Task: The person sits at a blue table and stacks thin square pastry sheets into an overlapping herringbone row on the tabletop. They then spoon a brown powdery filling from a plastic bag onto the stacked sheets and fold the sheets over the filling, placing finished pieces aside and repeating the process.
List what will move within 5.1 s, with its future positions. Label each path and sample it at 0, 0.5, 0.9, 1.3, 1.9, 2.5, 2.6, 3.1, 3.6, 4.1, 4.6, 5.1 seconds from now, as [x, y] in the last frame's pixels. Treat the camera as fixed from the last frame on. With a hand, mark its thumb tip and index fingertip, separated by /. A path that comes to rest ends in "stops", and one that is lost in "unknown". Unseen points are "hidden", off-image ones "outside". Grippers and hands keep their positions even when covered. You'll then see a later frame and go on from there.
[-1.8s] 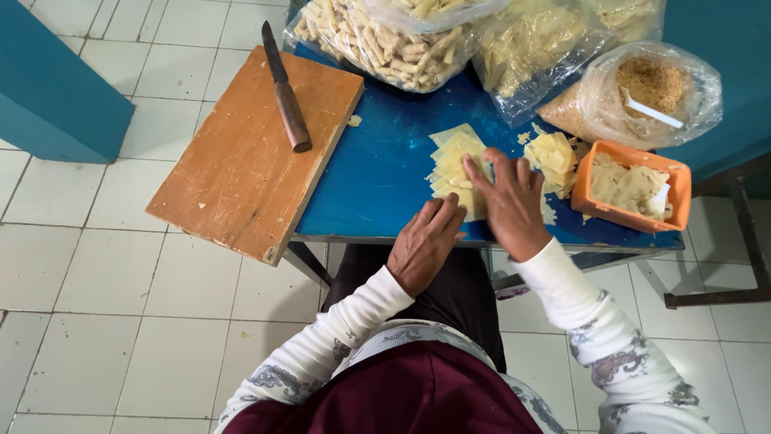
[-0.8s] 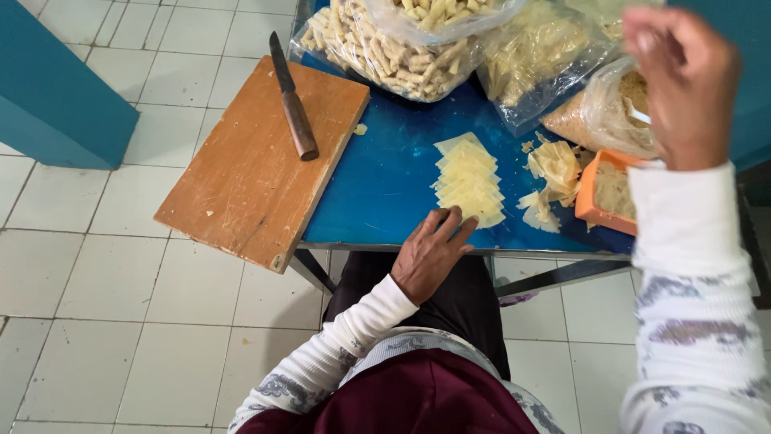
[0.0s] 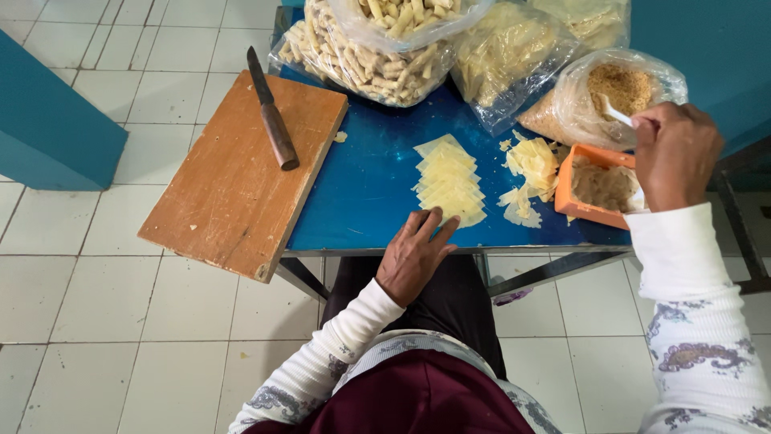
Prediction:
white plastic spoon: [618, 115] [615, 111] [624, 110] [512, 171] [474, 210] [602, 133] [643, 107] [625, 112] stops
left hand: [452, 250]/[457, 216] [451, 251]/[456, 216] [449, 250]/[455, 218] [431, 225]/[414, 213] [432, 217]/[431, 213] [443, 212]/[439, 212] [447, 219]/[440, 210] [447, 231]/[446, 206] [451, 232]/[447, 204] [455, 236]/[450, 210] [445, 204]/[444, 202] [452, 206]/[450, 203]
right hand: [644, 116]/[641, 120] [636, 116]/[629, 120] [641, 119]/[640, 117] [549, 185]/[538, 178] [504, 215]/[503, 210] [643, 161]/[641, 173] [666, 131]/[666, 141] [494, 206]/[494, 194] [481, 213]/[481, 203] [474, 218]/[467, 210] [466, 207]/[462, 199] [460, 216]/[462, 207]

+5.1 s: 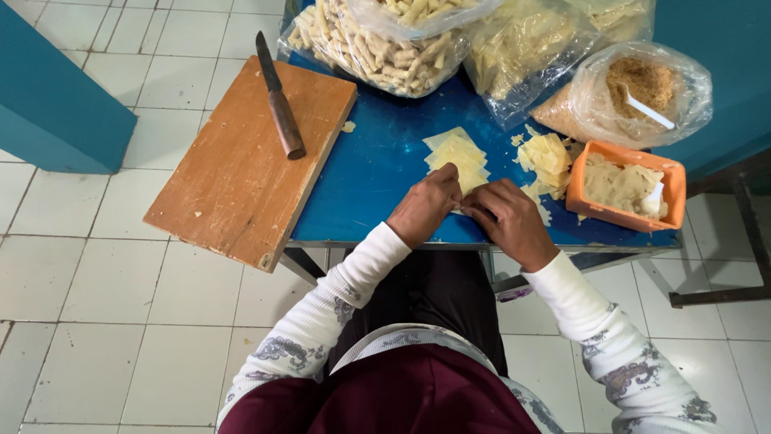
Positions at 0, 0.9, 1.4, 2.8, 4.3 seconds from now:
white plastic spoon: [644, 108] [644, 108] [644, 108] [650, 110] [478, 192]
thin pale yellow pastry sheet: [460, 206] [459, 191] [463, 177] hidden hidden
left hand: [460, 200]/[457, 197] [449, 216]/[454, 195] [453, 223]/[457, 200] [455, 231]/[459, 206] [440, 203]/[436, 196]
right hand: [467, 211]/[470, 202] [483, 204]/[465, 177] [468, 182]/[461, 150] [680, 128]/[675, 124] [505, 194]/[506, 191]

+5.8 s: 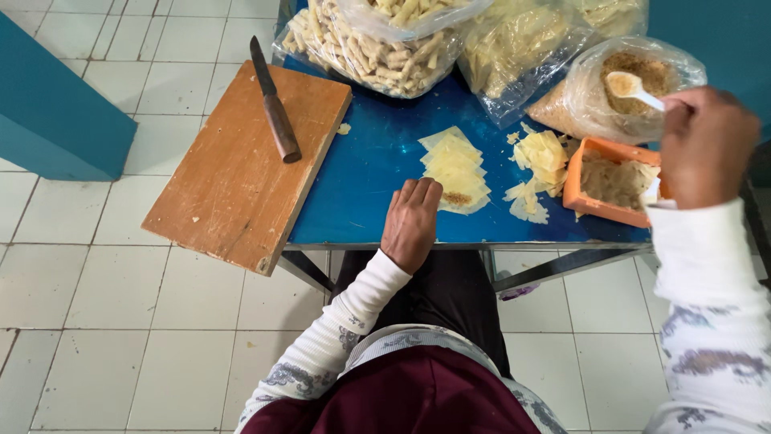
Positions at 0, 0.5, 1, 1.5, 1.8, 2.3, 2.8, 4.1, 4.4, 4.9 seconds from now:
white plastic spoon: [642, 94] [632, 108] stops
thin pale yellow pastry sheet: [458, 198] [459, 198] [460, 199] [460, 201] [464, 196] [462, 193] [461, 196] [461, 164] [456, 160] hidden
left hand: [429, 202]/[435, 192] [439, 203]/[439, 198] [442, 195]/[437, 198] [458, 220]/[453, 194] [456, 207]/[455, 195] [449, 190]/[454, 188] [459, 195]/[456, 189] [448, 213]/[451, 193] stops
right hand: [675, 112]/[664, 108] [491, 201]/[495, 191] [487, 198]/[480, 189] [478, 203]/[477, 199] [476, 187]/[479, 184] [471, 194]/[467, 187] [466, 197]/[471, 189] [482, 175]/[456, 148] [461, 177]/[455, 150] outside

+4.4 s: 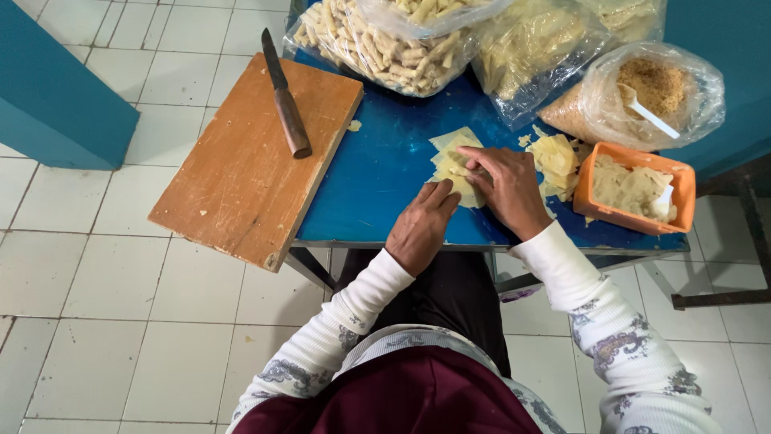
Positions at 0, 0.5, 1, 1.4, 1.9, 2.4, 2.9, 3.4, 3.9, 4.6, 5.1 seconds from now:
white plastic spoon: [646, 113] [646, 113] [636, 107] [658, 100] [653, 113] [525, 148] [484, 185] [489, 183] [631, 113] [643, 117] [643, 117]
left hand: [455, 211]/[457, 194] [457, 215]/[461, 197] [458, 218]/[464, 199] [456, 218]/[462, 197] [454, 214]/[459, 197] [441, 195]/[428, 184] [441, 193]/[446, 184] [444, 188]/[440, 187] [455, 193]/[449, 182] [456, 207]/[456, 179] [462, 209]/[460, 180]
right hand: [468, 178]/[463, 150] outside [658, 121]/[659, 119] [688, 127]/[681, 121] [679, 126]/[676, 118] [553, 159]/[551, 152] [509, 184]/[506, 183] [513, 182]/[513, 180] [664, 136]/[660, 125] [494, 198]/[498, 187] [484, 202]/[482, 176]

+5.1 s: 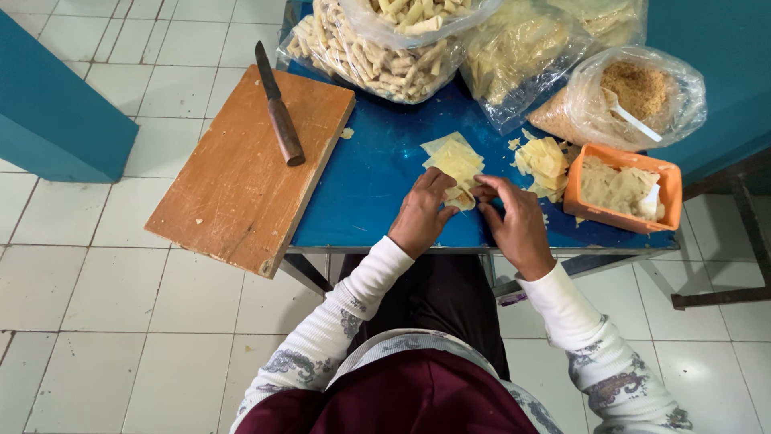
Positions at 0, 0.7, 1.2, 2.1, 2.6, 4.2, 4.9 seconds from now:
thin pale yellow pastry sheet: [461, 194] [459, 187] [460, 193] [457, 180] [457, 161] hidden hidden
left hand: [456, 213]/[454, 184] [451, 183]/[452, 177] [457, 191]/[453, 185] [450, 205]/[453, 184] [451, 209]/[456, 190] unknown
right hand: [478, 205]/[475, 180] [472, 187]/[468, 181] [463, 199]/[466, 187] [474, 189]/[461, 171] [467, 174]/[457, 146] [628, 142]/[633, 133] [657, 143]/[648, 140]

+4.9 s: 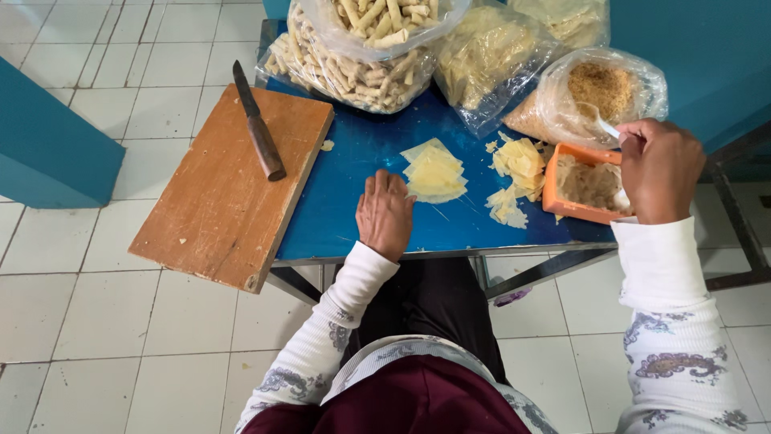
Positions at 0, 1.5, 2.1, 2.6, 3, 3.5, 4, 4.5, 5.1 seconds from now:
white plastic spoon: [605, 125] [598, 110] [457, 182] [458, 187] [583, 118] [610, 117] stops
left hand: [413, 200]/[401, 194] [420, 193]/[410, 174] [425, 193]/[414, 172] [432, 192]/[422, 174] [435, 203]/[426, 177] [433, 203]/[432, 179] [439, 207]/[436, 178] [441, 206]/[437, 185] [431, 178]/[433, 179]
right hand: [632, 137]/[624, 136] [631, 130]/[623, 121] [484, 179]/[480, 177] [490, 184]/[482, 183] [620, 144]/[609, 150] [486, 187]/[479, 177] [465, 188]/[459, 179] [455, 184]/[455, 182] [453, 187]/[445, 180]

